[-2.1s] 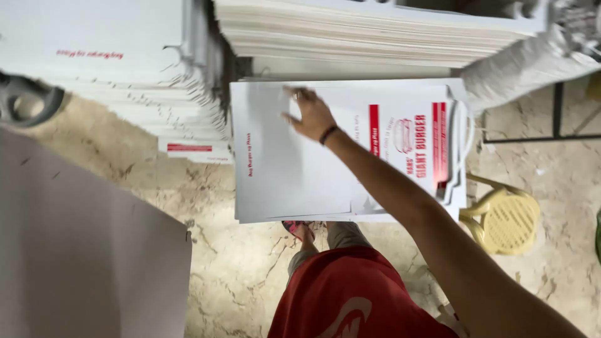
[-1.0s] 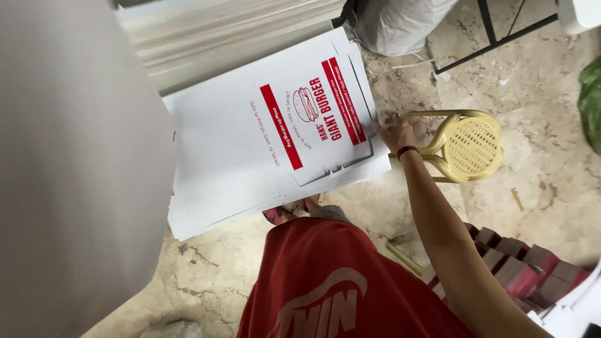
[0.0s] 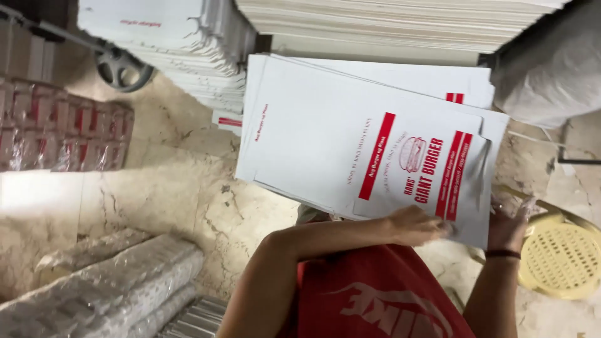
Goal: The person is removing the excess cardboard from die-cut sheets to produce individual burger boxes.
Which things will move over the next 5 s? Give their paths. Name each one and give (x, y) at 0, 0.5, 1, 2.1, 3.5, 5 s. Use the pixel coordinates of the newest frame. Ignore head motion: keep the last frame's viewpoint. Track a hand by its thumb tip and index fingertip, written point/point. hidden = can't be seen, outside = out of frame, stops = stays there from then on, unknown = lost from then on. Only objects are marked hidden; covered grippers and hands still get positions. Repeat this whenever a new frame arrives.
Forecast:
bunch of printed die-cut burger box sheets: (366, 150) (372, 145) (351, 130) (351, 139) (355, 131) (352, 124)
left hand: (430, 239)/(449, 232) (279, 87)/(266, 78) (271, 60)/(266, 60) (272, 69)/(259, 52) (268, 55)/(271, 33) (422, 174)/(409, 135)
right hand: (520, 201)/(489, 191) (473, 199)/(483, 198) (448, 188)/(453, 190) (472, 208)/(470, 194) (474, 225)/(474, 224) (461, 214)/(445, 234)

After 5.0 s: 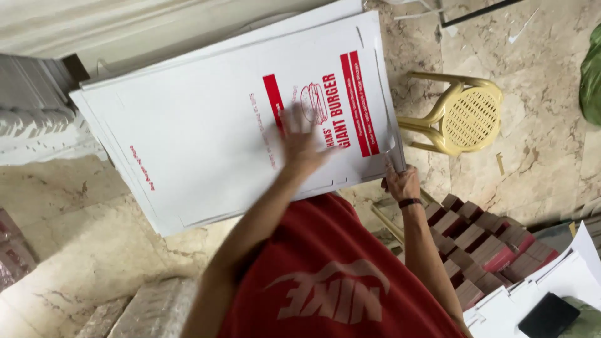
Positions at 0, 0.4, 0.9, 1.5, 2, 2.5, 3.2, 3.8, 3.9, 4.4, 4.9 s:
bunch of printed die-cut burger box sheets: (244, 127) (242, 129) (253, 121) (256, 136) (245, 139) (249, 130) (253, 130) (266, 140) (262, 143) (239, 142) (239, 139)
left hand: (336, 146)/(306, 110) (353, 149)/(329, 106) (228, 89)/(215, 54) (234, 90)/(221, 58) (231, 86)/(218, 78) (287, 192)/(310, 170) (290, 176)/(311, 166) (186, 227)/(201, 192) (186, 228)/(201, 193) (191, 224)/(205, 188) (189, 202)/(207, 185)
right hand: (386, 161)/(381, 185) (388, 164)/(386, 178) (344, 170)/(339, 179) (332, 186)/(338, 187) (297, 197)/(299, 199) (303, 195)/(304, 199) (307, 191)/(302, 194) (220, 227)/(227, 216) (201, 235)/(212, 221) (187, 234)/(195, 245) (190, 234)/(191, 225)

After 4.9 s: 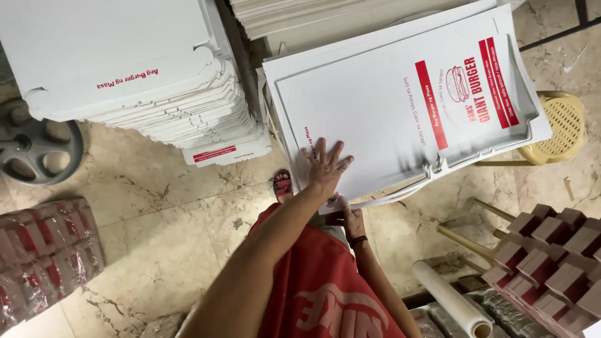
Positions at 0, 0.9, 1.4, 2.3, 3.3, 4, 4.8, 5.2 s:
bunch of printed die-cut burger box sheets: (399, 111) (404, 109) (406, 110) (406, 128) (472, 238) (388, 110) (376, 111) (381, 114)
left hand: (329, 177)/(351, 159) (326, 147)/(350, 129) (315, 145)/(342, 122) (347, 90)/(340, 77) (295, 102)/(305, 92) (280, 104)/(243, 86) (478, 144)/(484, 113) (492, 146)/(493, 116)
right hand: (340, 201)/(333, 197) (347, 197)/(321, 198) (322, 203)/(310, 214) (364, 201)/(361, 203) outside (526, 75)/(549, 68) (489, 143)/(491, 148) (493, 144)/(500, 160)

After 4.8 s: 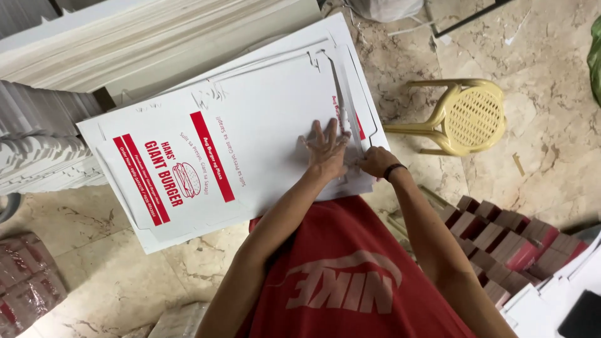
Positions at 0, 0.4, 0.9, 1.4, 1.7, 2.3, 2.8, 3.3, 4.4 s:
bunch of printed die-cut burger box sheets: (235, 146) (232, 152) (223, 148) (240, 145) (246, 143) (246, 152) (245, 150) (255, 138) (243, 149)
left hand: (342, 167)/(346, 133) (346, 172)/(347, 140) (335, 159)/(343, 131) (327, 173)/(336, 146) (277, 181)/(279, 153) (269, 200)/(278, 165) (258, 193)/(274, 161) (248, 186)/(246, 162) (169, 227)/(169, 227)
right hand: (356, 163)/(364, 166) (349, 169)/(367, 180) (355, 172)/(359, 181) (379, 162)/(376, 165) (346, 169)/(337, 189) (278, 208)/(285, 203) (264, 203)/(268, 205) (287, 202)/(284, 203) (376, 145)/(381, 134)

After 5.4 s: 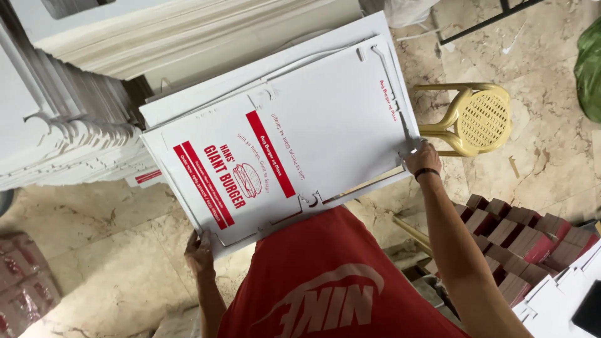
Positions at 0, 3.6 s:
bunch of printed die-cut burger box sheets: (282, 146) (223, 10)
left hand: (206, 229)/(198, 227) outside
right hand: (408, 152)/(417, 145) outside

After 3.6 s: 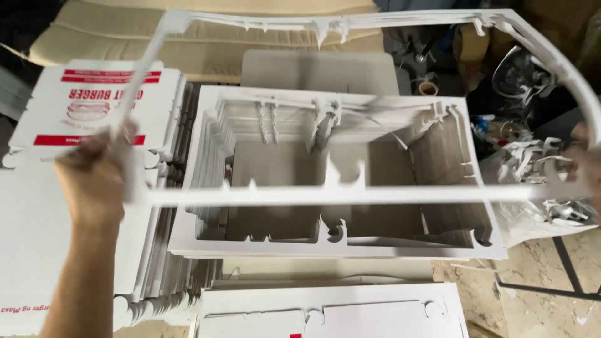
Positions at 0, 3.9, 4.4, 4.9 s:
white cardboard offcut frames: (352, 108) (370, 120) (364, 137) (365, 140)
left hand: (131, 127)/(131, 151) (151, 61)/(134, 43) (128, 61)/(104, 39) (155, 156)/(147, 168)

